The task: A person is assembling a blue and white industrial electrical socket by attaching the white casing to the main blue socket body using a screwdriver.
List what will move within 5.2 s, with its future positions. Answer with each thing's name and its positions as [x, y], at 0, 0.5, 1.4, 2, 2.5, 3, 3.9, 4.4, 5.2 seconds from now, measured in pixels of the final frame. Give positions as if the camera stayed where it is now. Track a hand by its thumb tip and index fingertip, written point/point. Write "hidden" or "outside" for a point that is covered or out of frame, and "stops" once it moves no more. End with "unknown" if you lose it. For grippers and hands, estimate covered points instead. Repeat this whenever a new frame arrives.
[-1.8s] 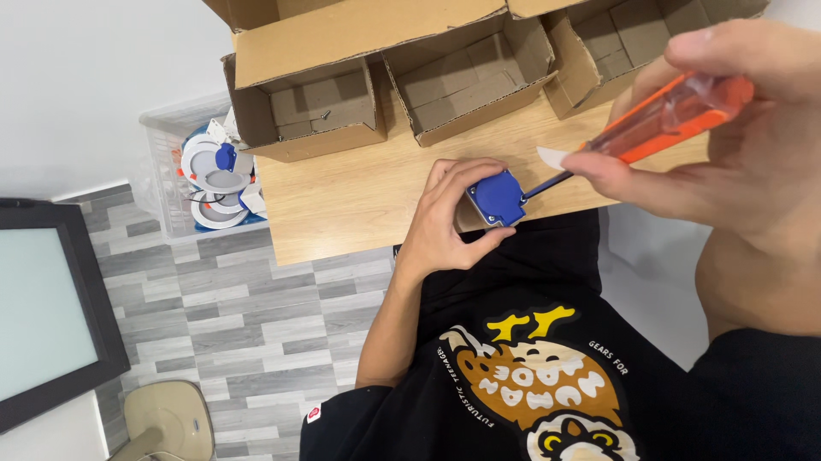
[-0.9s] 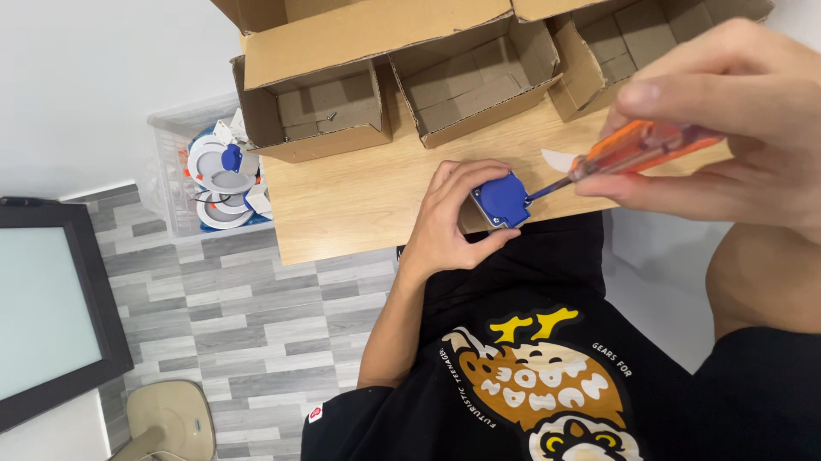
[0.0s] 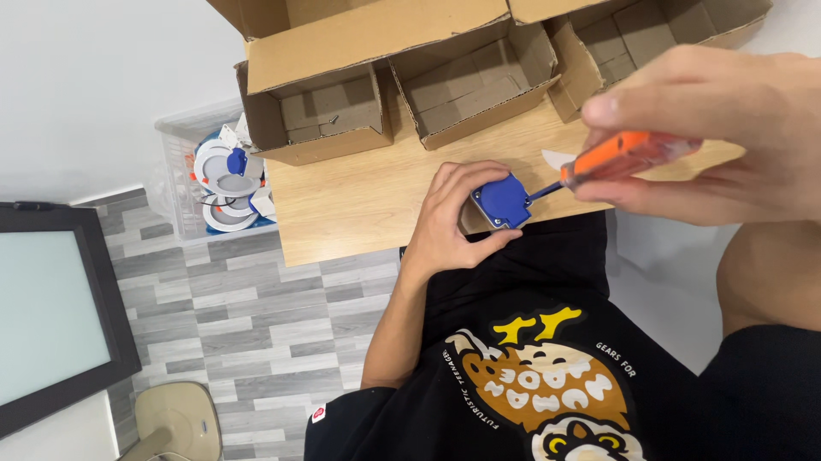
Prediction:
orange-handled screwdriver: [605, 161] [603, 161] [609, 137] [602, 152] [614, 166] [609, 155] [576, 181] [572, 188] [643, 146]
right hand: [588, 192]/[586, 109] [625, 177]/[597, 96] [617, 159]/[610, 62] [534, 182]/[586, 94] [655, 165]/[594, 112] [539, 170]/[581, 111] [555, 186]/[547, 151] [530, 165]/[555, 136] [672, 135]/[743, 120]

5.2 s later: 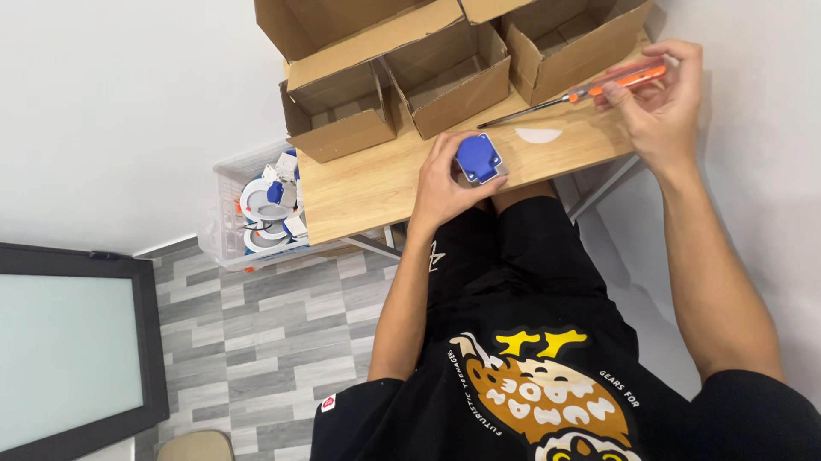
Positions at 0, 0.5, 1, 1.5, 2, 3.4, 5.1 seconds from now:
orange-handled screwdriver: [584, 93] [552, 117] [552, 116] [541, 117] stops
assembled blue and white socket: [478, 160] [478, 156] [473, 146] [472, 73] outside outside outside
left hand: [504, 180]/[482, 135] [489, 169]/[463, 139] [486, 170]/[459, 126] [465, 107]/[460, 78] [473, 19]/outside outside outside
right hand: [605, 83]/[648, 56] [568, 123]/[576, 105] [565, 119]/[579, 101] [580, 47]/[548, 5] [493, 8]/outside outside outside

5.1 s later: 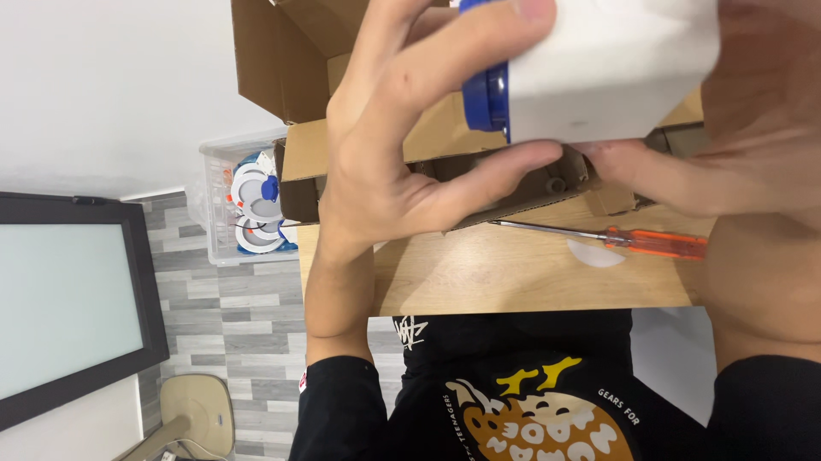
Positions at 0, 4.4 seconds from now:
left hand: [561, 132]/[502, 35] outside
right hand: [592, 133]/[589, 47] outside

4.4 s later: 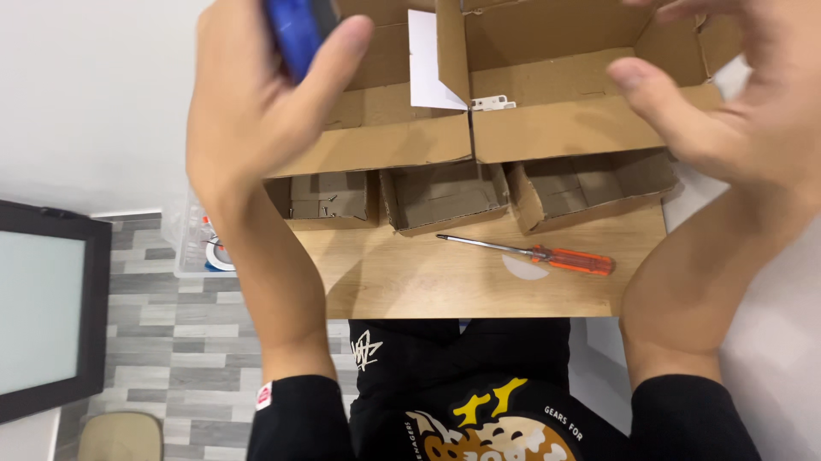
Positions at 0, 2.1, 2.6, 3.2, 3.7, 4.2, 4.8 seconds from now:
blue socket body with black base: [301, 32] [52, 149] [328, 225] [423, 299] [435, 286] [437, 292] [432, 286]
white socket casing: hidden [540, 76] [463, 289] [448, 291] [448, 276] [452, 288] [429, 262]
left hand: [357, 30]/[300, 19] [78, 214]/[86, 114] [348, 273]/[333, 195] [433, 331]/[422, 288] [445, 316]/[440, 276] [453, 317]/[443, 287] [427, 281]/[421, 265]
right hand: [624, 53]/[675, 5] [543, 131]/[523, 58] [457, 323]/[461, 252] [440, 319]/[439, 267] [442, 315]/[450, 252] [439, 319]/[448, 255] [498, 318]/[486, 241]

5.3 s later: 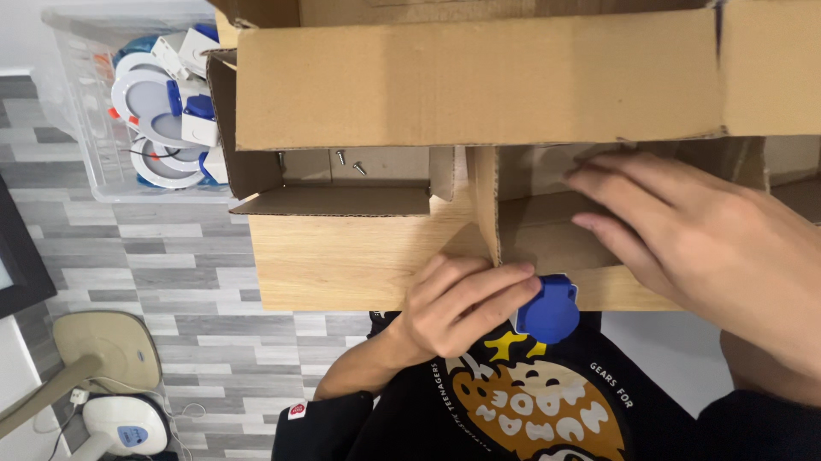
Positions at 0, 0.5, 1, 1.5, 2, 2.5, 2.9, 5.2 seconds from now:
orange-handled screwdriver: [651, 236] [651, 236] [651, 236] [651, 236] [651, 236] [651, 236] [651, 236] [615, 208]
blue socket body with black base: [549, 309] [548, 321] [553, 316] [548, 316] [520, 297] [545, 333] [551, 339] [541, 312]
white socket casing: [518, 314] [521, 308] [524, 303] [538, 275] [524, 267] [549, 295] [553, 300] [507, 308]
small white cable gland: [627, 196] [628, 210] [628, 225] [689, 312] [634, 307] [598, 317] [589, 316] hidden
left hand: [531, 289]/[533, 282] [537, 296]/[538, 294] [530, 287]/[529, 283] [583, 368]/[542, 308] [518, 323]/[534, 290] [547, 338]/[550, 309] [554, 336]/[563, 319] [529, 297]/[549, 297]
right hand: [583, 227]/[576, 181] [659, 203]/[653, 222] [634, 243]/[627, 203] [675, 326]/[701, 302] [619, 315]/[636, 301] [592, 318]/[594, 311] [582, 317]/[583, 310] [683, 300]/[659, 194]

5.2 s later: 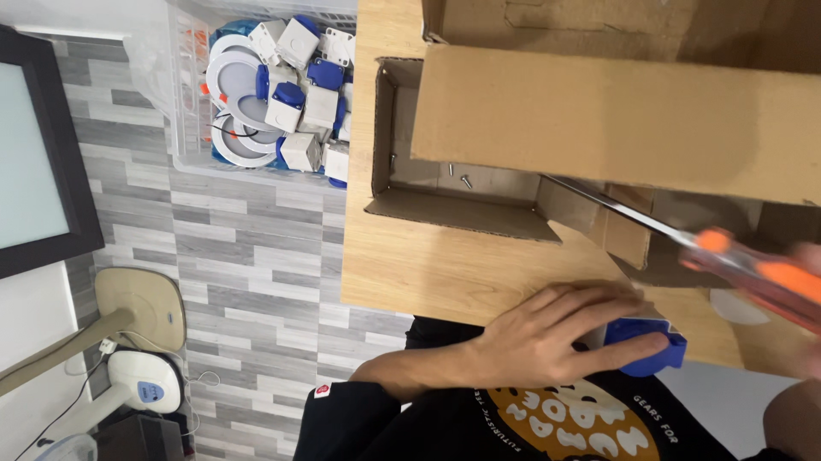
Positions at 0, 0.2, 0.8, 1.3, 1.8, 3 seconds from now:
orange-handled screwdriver: [712, 250] [650, 233] [743, 320] [795, 369] [796, 375] outside
blue socket body with black base: [644, 347] [648, 346] [637, 343] [637, 343] [637, 343] [657, 329]
white socket casing: [597, 336] [598, 336] [600, 316] [600, 316] [600, 316] [610, 329]
small metal screw: hidden hidden hidden [571, 304] [590, 321] [793, 405]
left hand: [625, 328]/[663, 334] [614, 325]/[666, 332] [605, 395]/[603, 313] [621, 370]/[619, 352] [638, 379]/[654, 381] [683, 385]/[699, 324]
right hand: [772, 357]/[763, 243] [710, 311]/[747, 278] unknown

